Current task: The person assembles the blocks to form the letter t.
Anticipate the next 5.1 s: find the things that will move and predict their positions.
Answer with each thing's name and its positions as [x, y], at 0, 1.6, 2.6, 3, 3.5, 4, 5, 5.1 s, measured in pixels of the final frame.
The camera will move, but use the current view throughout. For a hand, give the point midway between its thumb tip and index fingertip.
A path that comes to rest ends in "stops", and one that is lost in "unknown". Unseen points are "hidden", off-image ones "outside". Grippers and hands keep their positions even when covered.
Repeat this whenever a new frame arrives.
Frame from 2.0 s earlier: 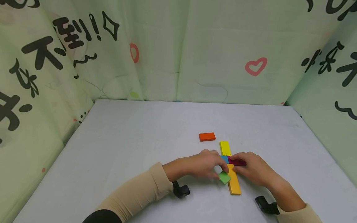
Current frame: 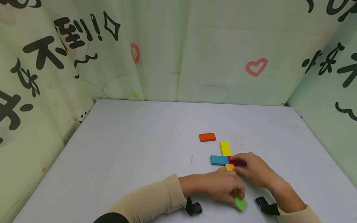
left hand: [241, 201] [243, 201] [244, 201] [244, 201] [241, 194] [226, 171] [209, 146] [210, 143]

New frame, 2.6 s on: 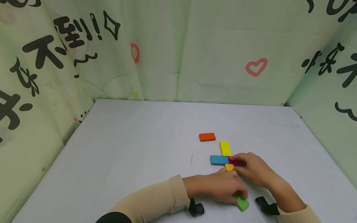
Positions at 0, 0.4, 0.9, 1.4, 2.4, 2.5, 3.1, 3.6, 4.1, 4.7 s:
left hand: [243, 201] [244, 201] [241, 194] [225, 171] [209, 146] [210, 143] [211, 137] [211, 134] [210, 135] [207, 139]

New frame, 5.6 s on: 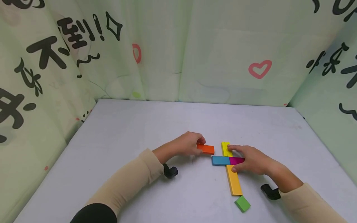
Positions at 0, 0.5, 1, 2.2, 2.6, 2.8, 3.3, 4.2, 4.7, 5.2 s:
red-orange rectangular block: [206, 149] [221, 168] [237, 184] [257, 207] [261, 210] [262, 212] stops
left hand: [207, 147] [221, 165] [236, 181] [256, 204] [260, 208] [261, 209] [263, 211] [260, 211] [259, 210] [256, 202]

